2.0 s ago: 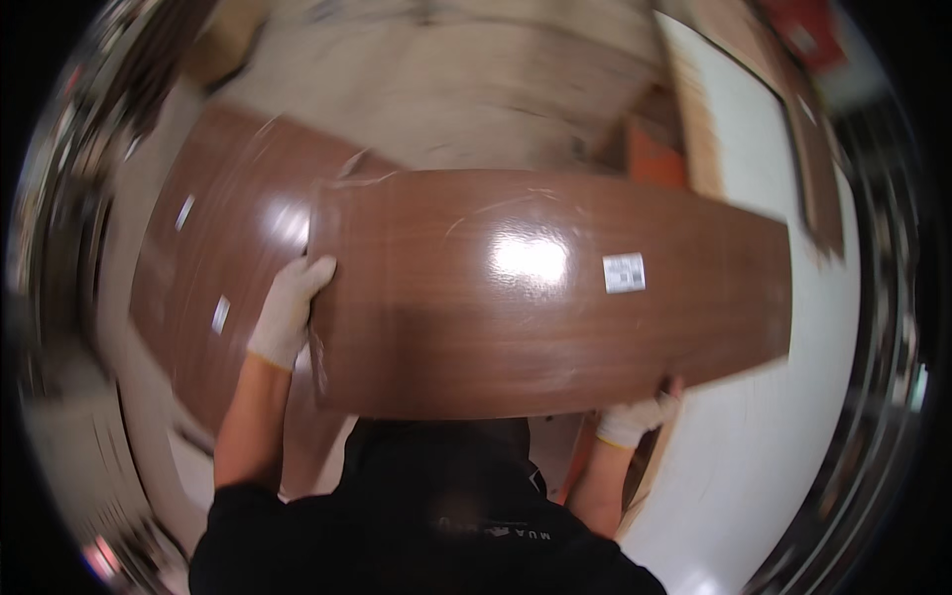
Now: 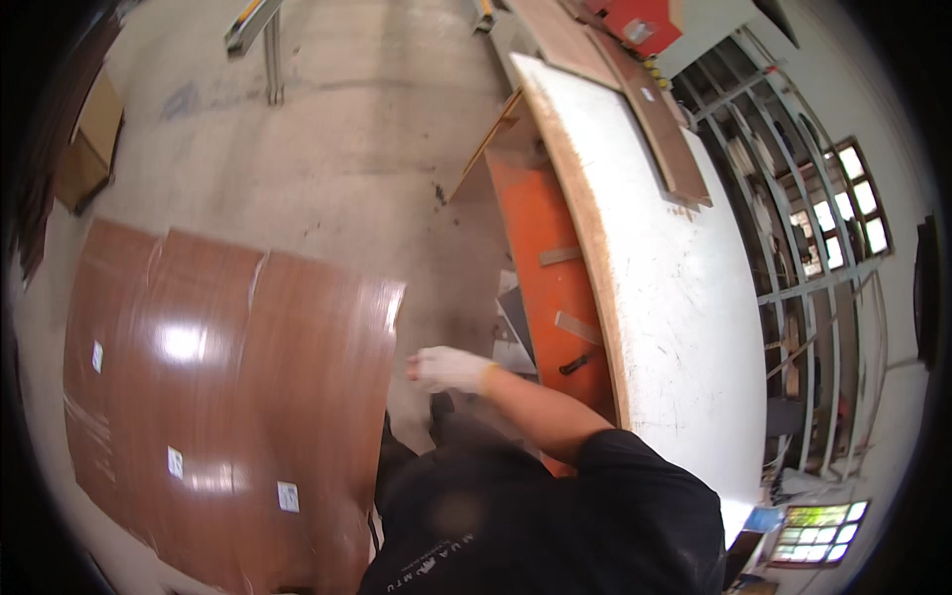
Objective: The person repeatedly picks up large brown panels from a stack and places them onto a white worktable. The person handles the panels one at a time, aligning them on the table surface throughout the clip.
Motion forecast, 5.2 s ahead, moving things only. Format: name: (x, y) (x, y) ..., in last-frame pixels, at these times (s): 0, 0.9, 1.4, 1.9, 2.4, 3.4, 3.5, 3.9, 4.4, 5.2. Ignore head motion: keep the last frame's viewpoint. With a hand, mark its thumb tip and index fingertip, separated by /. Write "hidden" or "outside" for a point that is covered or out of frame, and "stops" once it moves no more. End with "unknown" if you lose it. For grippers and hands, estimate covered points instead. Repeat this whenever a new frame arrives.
glossy brown wood panel: (657, 119) (658, 178) (645, 246) (566, 303) (251, 441) (86, 370) (86, 370) (95, 349) stops
glossy brown wood panel: hidden hidden hidden hidden hidden hidden hidden hidden (682, 126) (668, 144)
left hand: (264, 587)/outside (530, 219)/(535, 197) (548, 346)/(542, 331) (480, 379)/(472, 360) outside/(175, 578) (100, 470)/(106, 464) (98, 469)/(103, 462) (120, 479)/(137, 485) (301, 371)/(310, 382) (561, 222)/(550, 229)
right hand: (421, 383)/(420, 367) (702, 245)/(708, 250) (636, 373)/(662, 362) (625, 347)/(601, 333) (456, 311)/(432, 284) (100, 324)/(100, 313) (99, 326)/(99, 317) (194, 323)/(208, 330) (682, 222)/(685, 223) (703, 204)/(710, 207)

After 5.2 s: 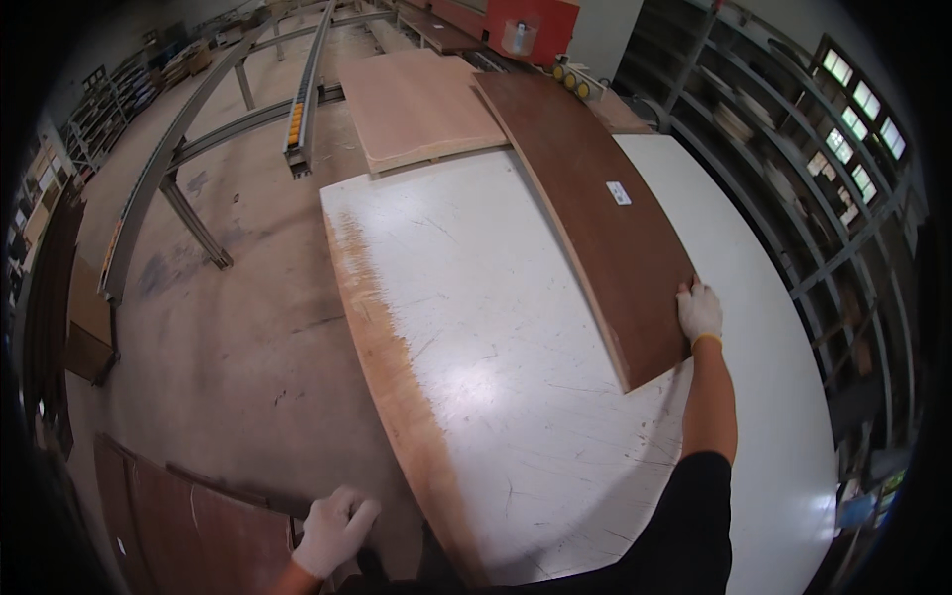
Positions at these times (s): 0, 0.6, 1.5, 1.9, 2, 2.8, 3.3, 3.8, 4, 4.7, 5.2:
glossy brown wood panel: (607, 216) (441, 473) outside outside outside (177, 578) stops
glossy brown wood panel: hidden hidden hidden hidden hidden (570, 185) (570, 185) (530, 251) (497, 264) (269, 433) outside
left hand: (370, 506)/(366, 509) (396, 558)/(409, 544) unknown
right hand: (682, 289)/(697, 282) (480, 591)/(515, 562) (276, 589)/(270, 579) (226, 580)/(228, 576) (222, 580)/(224, 575) (409, 532)/(403, 519) (677, 339)/(690, 323) (490, 383)/(494, 382) (516, 403)/(504, 399) (392, 423)/(387, 381) (295, 563)/(283, 540)

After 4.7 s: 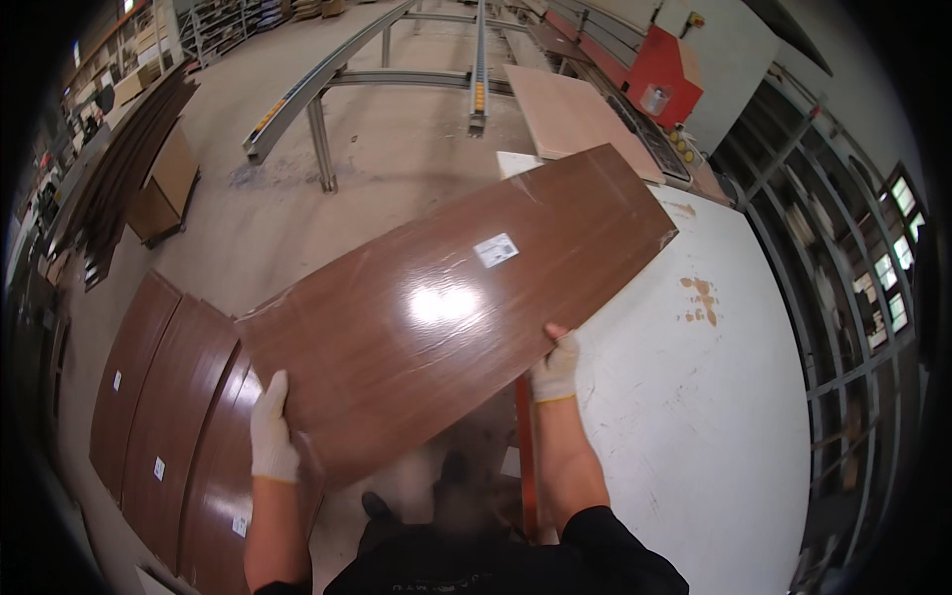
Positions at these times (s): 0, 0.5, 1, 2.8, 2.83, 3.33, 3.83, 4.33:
glossy brown wood panel: (446, 305) (276, 465) (279, 499) (287, 490) (288, 490) (330, 491) stops
glossy brown wood panel: hidden hidden hidden hidden hidden (615, 166) (676, 191) (673, 209)
left hand: (275, 375)/(289, 367) outside outside outside outside outside (433, 281)/(432, 277) (627, 269)/(622, 262)
right hand: (546, 330)/(546, 305) (369, 442)/(363, 419) (340, 475)/(340, 479) (359, 384)/(369, 368) (360, 384)/(370, 368) (433, 380)/(430, 357) (694, 277)/(688, 275) (632, 299)/(631, 279)

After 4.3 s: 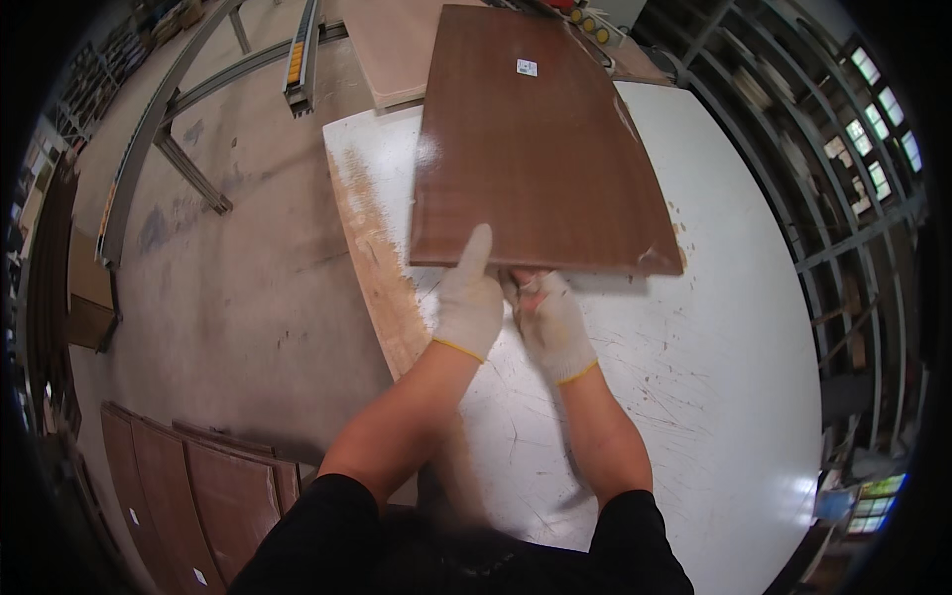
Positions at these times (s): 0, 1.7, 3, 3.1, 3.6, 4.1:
glossy brown wood panel: (533, 149) (147, 533) (150, 503) stops
left hand: (496, 252)/(491, 236) outside (234, 590)/outside (234, 589)/outside (231, 561)/(225, 563) (473, 156)/(468, 172)
right hand: (515, 293)/(508, 260) (141, 515)/(135, 502) (208, 556)/(217, 553) (225, 533)/(231, 520) (526, 333)/(525, 324) (457, 361)/(453, 359)

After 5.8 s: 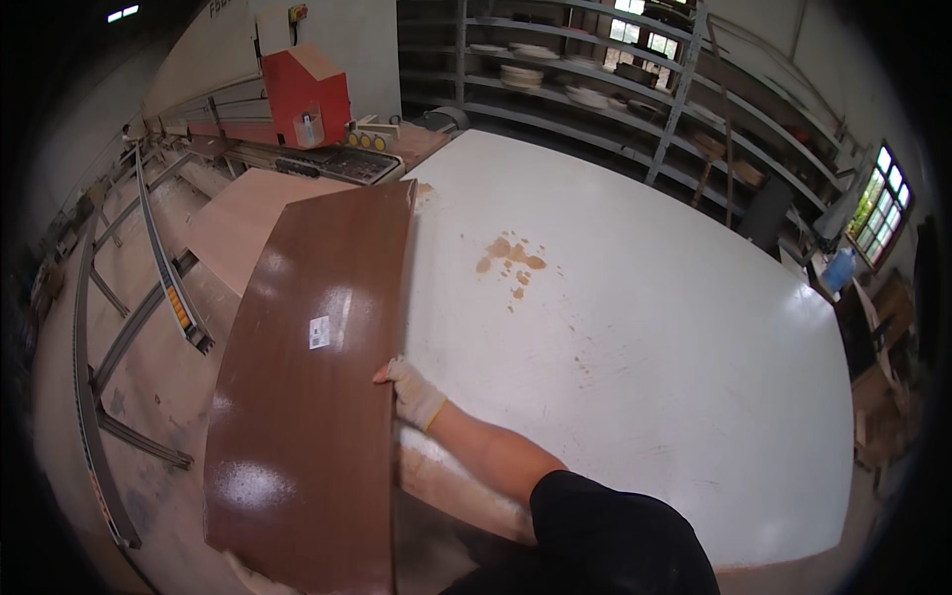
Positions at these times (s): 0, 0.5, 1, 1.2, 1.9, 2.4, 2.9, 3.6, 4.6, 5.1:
wide glossy brown wood panel: (312, 379) (266, 573) outside outside outside outside outside outside outside outside
glossy brown wood panel: hidden hidden hidden hidden hidden hidden hidden (292, 429) (407, 211) (377, 310)
left hand: (232, 557)/(246, 540) outside unknown
right hand: (376, 375)/(379, 372) (402, 488)/(382, 474) (358, 586)/(328, 567) outside outside (436, 583)/(432, 576) outside/(357, 589) outside (502, 280)/(491, 277) (488, 279)/(458, 287)

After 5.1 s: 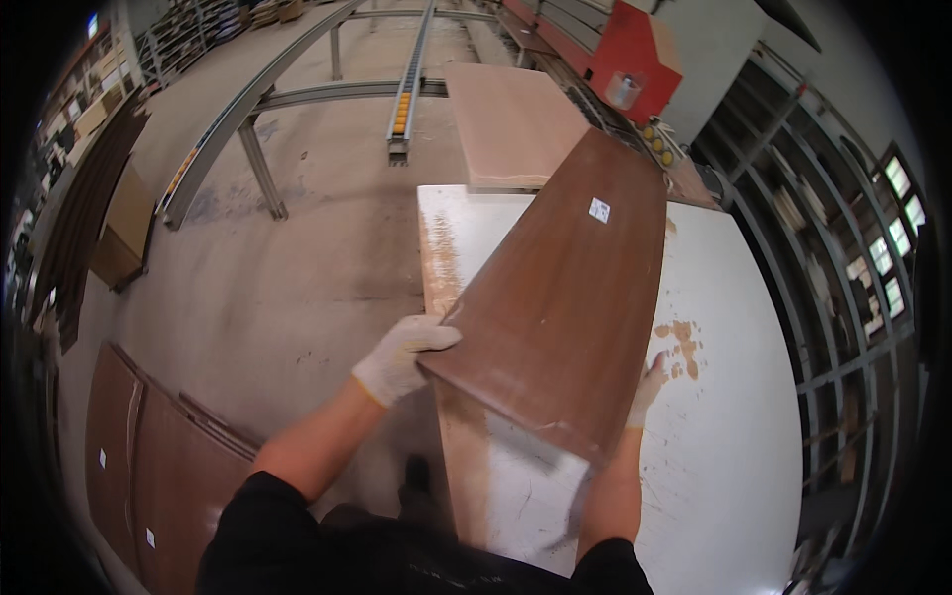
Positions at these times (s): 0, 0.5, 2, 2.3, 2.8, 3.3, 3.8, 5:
glossy brown wood panel: (573, 290) (322, 336) (100, 457) (107, 456) (109, 445) stops
glossy brown wood panel: hidden hidden hidden hidden hidden (625, 199) (660, 228) (452, 346)
left hand: (453, 336)/(473, 327) (169, 354)/(202, 342) (209, 573)/(193, 576) (207, 573)/(191, 576) (201, 570)/(186, 575) (195, 573)/(186, 576) (281, 411)/(277, 394) (261, 337)/(283, 327)
right hand: (650, 346)/(622, 326) (498, 312)/(491, 278) (104, 474)/(99, 462) (106, 474)/(104, 467) (211, 507)/(217, 490) (601, 384)/(595, 384) (695, 335)/(691, 327) (598, 329)/(571, 304)

